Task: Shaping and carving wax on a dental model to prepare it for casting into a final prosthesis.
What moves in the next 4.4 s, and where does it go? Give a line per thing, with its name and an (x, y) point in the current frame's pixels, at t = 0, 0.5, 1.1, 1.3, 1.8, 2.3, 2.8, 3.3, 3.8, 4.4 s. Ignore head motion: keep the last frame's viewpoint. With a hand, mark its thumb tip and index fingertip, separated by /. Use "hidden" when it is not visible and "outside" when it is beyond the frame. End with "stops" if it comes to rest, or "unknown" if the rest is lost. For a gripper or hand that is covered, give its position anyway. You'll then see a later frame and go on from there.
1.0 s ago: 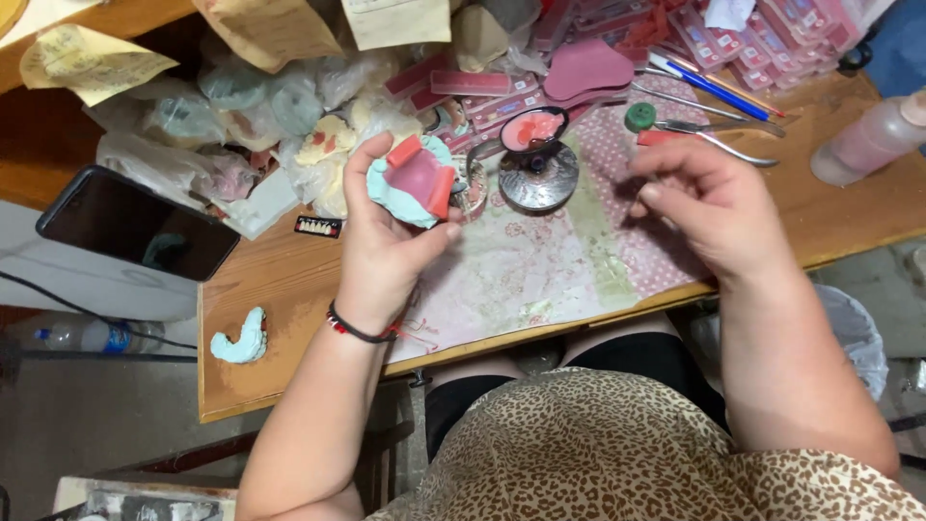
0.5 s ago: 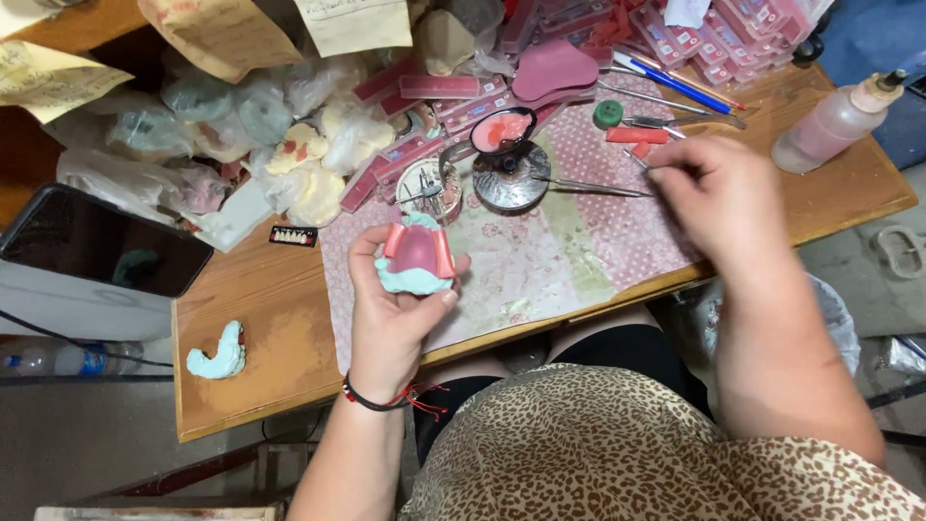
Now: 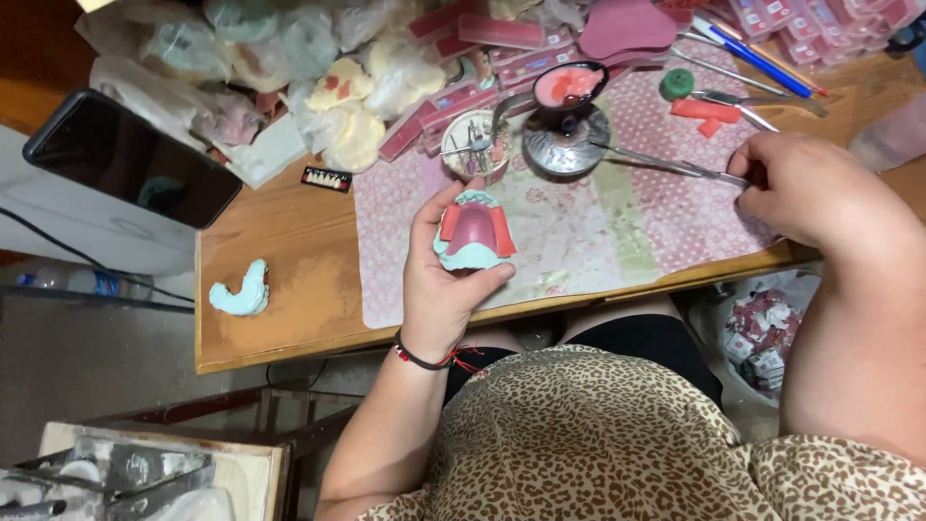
flat metal wax knife: (719, 175) (551, 240) (522, 233) (522, 232) (522, 234) (520, 238) (522, 242) (520, 243) hidden hidden
small red wax offcut: hidden hidden hidden hidden hidden (513, 249) (516, 252) (514, 250) (544, 249) (591, 59)
right hand: (752, 201)/(742, 176) (584, 247)/(559, 238) (516, 257)/(570, 234) (515, 258)/(570, 234) (517, 262)/(571, 237) (518, 259)/(567, 240) (520, 263)/(564, 253) (522, 256)/(562, 255) (538, 248)/(580, 241) (611, 57)/(665, 65)

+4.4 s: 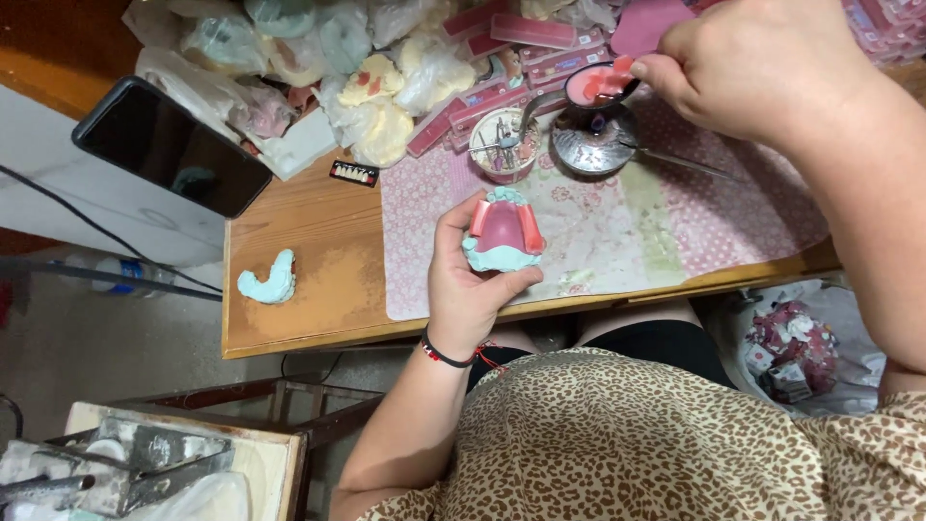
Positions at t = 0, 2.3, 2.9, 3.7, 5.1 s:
light blue dental model with pink wax rims: (502, 230) (495, 239) (499, 233) (500, 250) (514, 248)
flat metal wax knife: hidden hidden (777, 169) (793, 190) (793, 190)
left hand: (538, 273)/(482, 203) (531, 278)/(479, 205) (521, 270)/(471, 198) (528, 273)/(470, 216) (547, 291)/(485, 214)

